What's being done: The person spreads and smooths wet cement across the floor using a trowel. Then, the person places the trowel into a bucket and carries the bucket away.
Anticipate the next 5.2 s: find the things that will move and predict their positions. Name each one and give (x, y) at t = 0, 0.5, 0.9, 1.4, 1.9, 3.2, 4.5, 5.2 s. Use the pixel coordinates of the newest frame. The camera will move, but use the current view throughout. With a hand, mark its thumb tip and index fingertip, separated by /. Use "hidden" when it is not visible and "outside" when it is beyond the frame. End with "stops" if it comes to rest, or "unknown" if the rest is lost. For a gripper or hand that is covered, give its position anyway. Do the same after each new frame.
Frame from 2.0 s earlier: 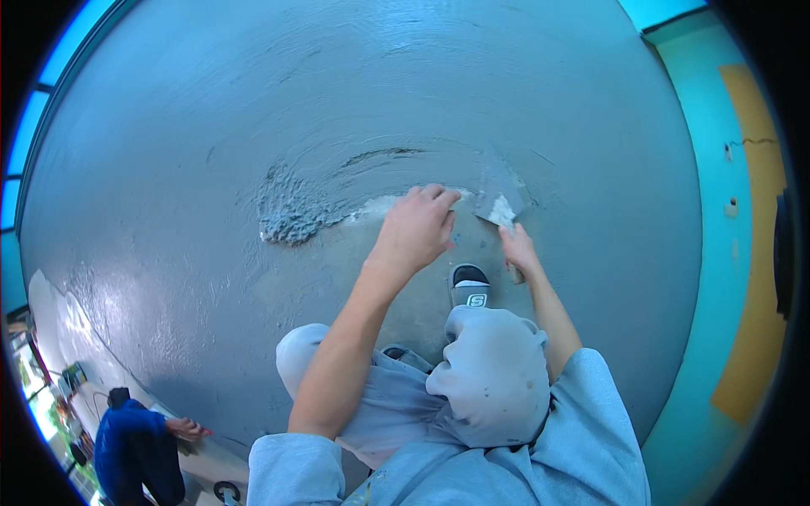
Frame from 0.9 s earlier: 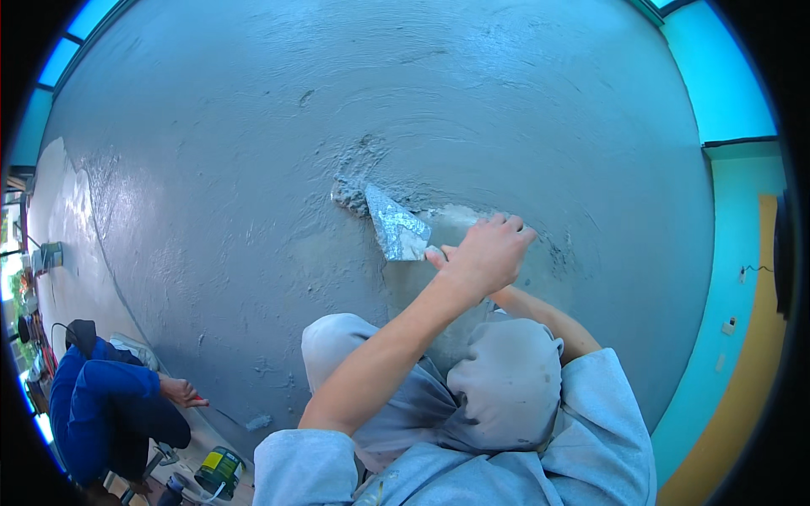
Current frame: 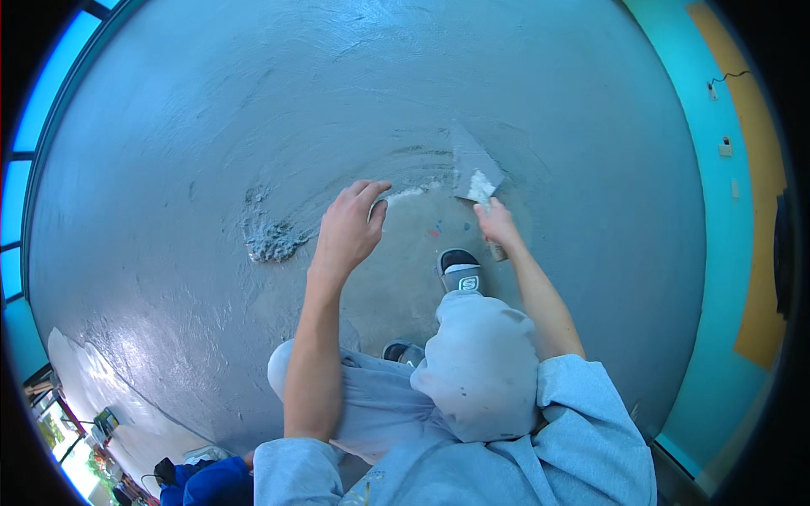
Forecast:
pointed steel trowel with wooden handle: (477, 177) (544, 280) (548, 267) (422, 132) (304, 241) (334, 233) (263, 170) (325, 359)
left hand: (381, 206)/(383, 188) (386, 199)/(391, 184) (393, 199)/(398, 185) (363, 205)/(366, 189) (379, 211)/(383, 191) (375, 219)/(369, 208) (389, 188)/(386, 181) (355, 192)/(347, 187)
right hand: (475, 207)/(485, 203) (537, 309)/(538, 320) (545, 280)/(533, 290) (435, 149)/(449, 168) (340, 252)/(360, 232) (368, 217)/(380, 198) (277, 165)/(296, 158) (354, 337)/(347, 320)

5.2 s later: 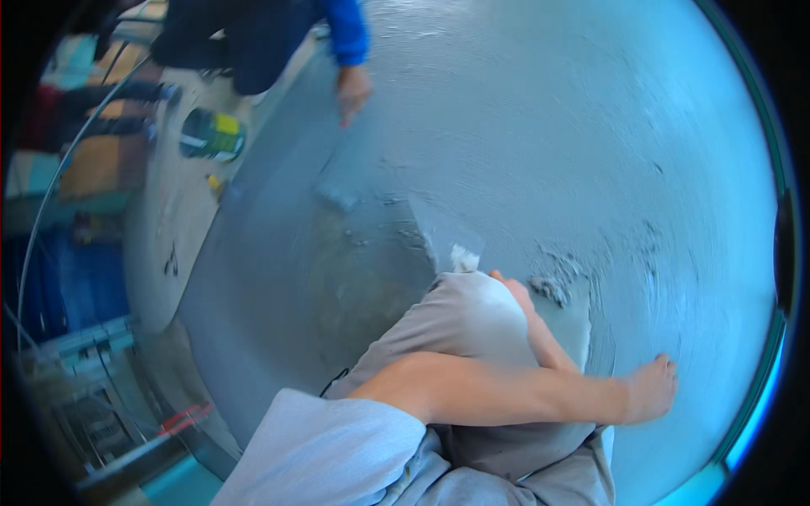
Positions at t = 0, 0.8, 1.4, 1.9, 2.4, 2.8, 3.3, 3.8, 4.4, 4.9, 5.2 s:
pointed steel trowel with wooden handle: (452, 244) (553, 427) (493, 443) (599, 354) (532, 291) (509, 349) (611, 390) (624, 257) (486, 340) (593, 411) (589, 395)
left hand: (647, 405)/(648, 395) (542, 492)/(565, 482) outside (549, 487)/(572, 472) (552, 481)/(575, 467) (548, 484)/(569, 471) (559, 476)/(580, 461) (560, 452)/(585, 429) (544, 458)/(563, 438) (531, 471)/(553, 455) (526, 474)/(547, 460)
right hand: (479, 296)/(495, 290) (536, 415)/(530, 424) (504, 421)/(493, 432) (561, 352)/(572, 361) (521, 346)/(530, 335) (510, 399)/(517, 388) (592, 376)/(596, 385) (595, 290)/(604, 285) (514, 386)/(515, 372) (552, 415)/(562, 419) (558, 390)/(565, 397)

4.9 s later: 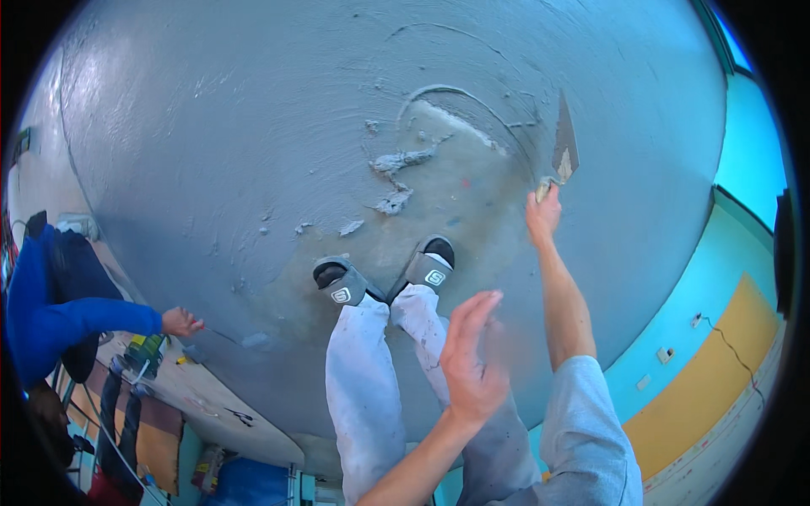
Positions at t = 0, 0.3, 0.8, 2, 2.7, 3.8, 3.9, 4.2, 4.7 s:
pointed steel trowel with wooden handle: (563, 149) (540, 141) (421, 127) (471, 220) (350, 256) (465, 284) (468, 296) (494, 202) (362, 249)
left hand: (492, 328)/(494, 295) (501, 326)/(506, 296) (496, 338)/(508, 313) (455, 385)/(474, 367) (397, 376)/(419, 363) (442, 339)/(463, 346) (433, 348)/(453, 356) (451, 350)/(477, 360) (460, 353)/(484, 361)
right hand: (529, 193)/(544, 185) (505, 170)/(521, 166) (455, 184)/(456, 168) (445, 277)/(462, 265) (373, 300)/(384, 288) (438, 310)/(434, 309) (437, 320)/(432, 317) (479, 216)/(463, 224) (359, 330)/(349, 310)

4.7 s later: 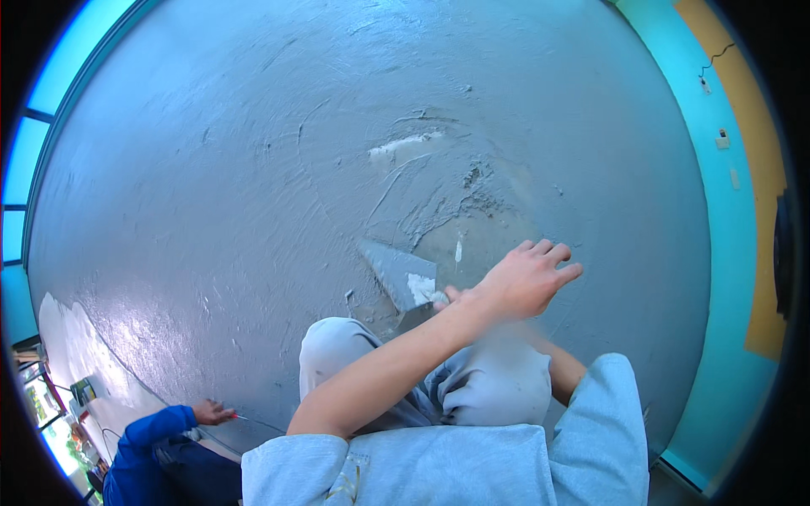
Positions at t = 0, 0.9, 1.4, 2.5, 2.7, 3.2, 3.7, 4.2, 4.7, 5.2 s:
pointed steel trowel with wooden handle: (406, 277) (514, 203) (534, 214) (567, 306) (561, 251) (462, 139) (391, 292) (559, 339) (520, 478) (594, 392)
left hand: (550, 283)/(575, 269) (544, 259)/(568, 241) (559, 294)/(583, 283) (520, 209)/(535, 192) (494, 199)/(509, 180) (380, 156)/(390, 127) (366, 143)/(369, 115) (449, 144)/(456, 116) (528, 171)/(539, 145) (523, 169)/(530, 141)
right hand: (456, 347)/(437, 339) (515, 240)/(515, 236) (523, 256)/(526, 243) (568, 326)/(557, 334) (566, 262)/(550, 271) (476, 143)/(478, 165) (420, 305)/(431, 299) (520, 369)/(528, 370) (510, 461)/(507, 462) (565, 397)/(573, 400)

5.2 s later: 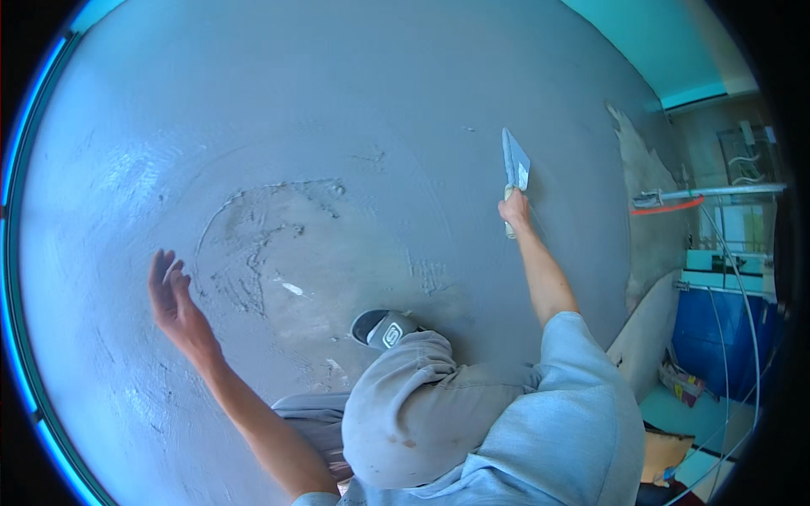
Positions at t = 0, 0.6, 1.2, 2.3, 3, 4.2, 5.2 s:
pointed steel trowel with wooden handle: (516, 168) (331, 232) (565, 295) (453, 210) (542, 168) (321, 276) (318, 297)
left hand: (172, 273)/(158, 252) (179, 268)/(166, 245) (185, 254)/(173, 234) (176, 278)/(164, 257) (179, 289)/(164, 268) unknown
right hand: (503, 202)/(513, 194) (377, 266)/(374, 247) (535, 291)/(544, 296) (447, 253)/(457, 231) (520, 191)/(526, 189) (385, 284)/(363, 269) (373, 311)/(352, 298)

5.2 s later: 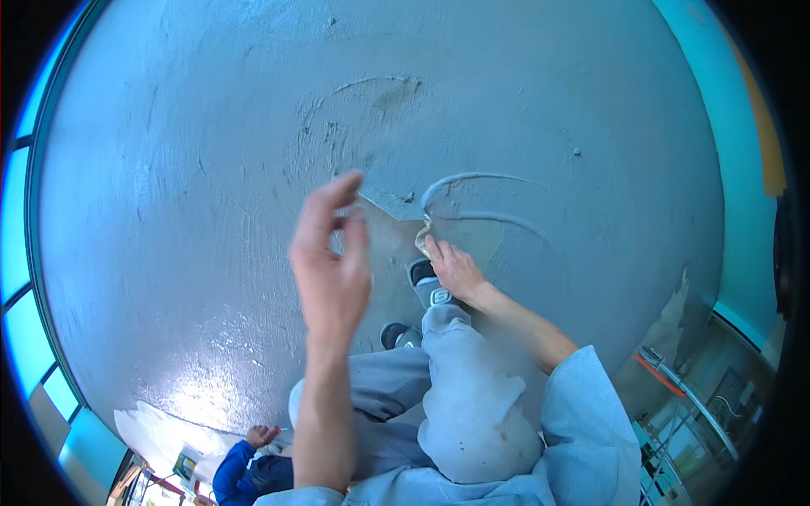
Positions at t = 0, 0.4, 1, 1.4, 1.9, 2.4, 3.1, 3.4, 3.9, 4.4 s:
pointed steel trowel with wooden handle: (405, 215) (442, 225) (376, 138) (351, 244) (357, 235) (500, 289) (567, 364) (599, 334) (577, 356) (538, 370)
left hand: (353, 213)/(355, 177) (485, 325)/(492, 296) (452, 336)/(442, 308) (460, 329)/(452, 298) (431, 333)/(422, 311) (448, 333)/(439, 307) (408, 326)/(395, 301) (396, 341)/(381, 320) (394, 414)/(376, 399) (530, 423)/(538, 409)
right hand: (440, 262)/(432, 239) (457, 270)/(461, 240) (416, 196)/(413, 170) (399, 304)/(399, 275) (404, 301)/(405, 274) (488, 315)/(497, 299) (540, 382)/(543, 383) (573, 366)/(578, 364) (553, 374)/(554, 375) (506, 377)/(512, 373)

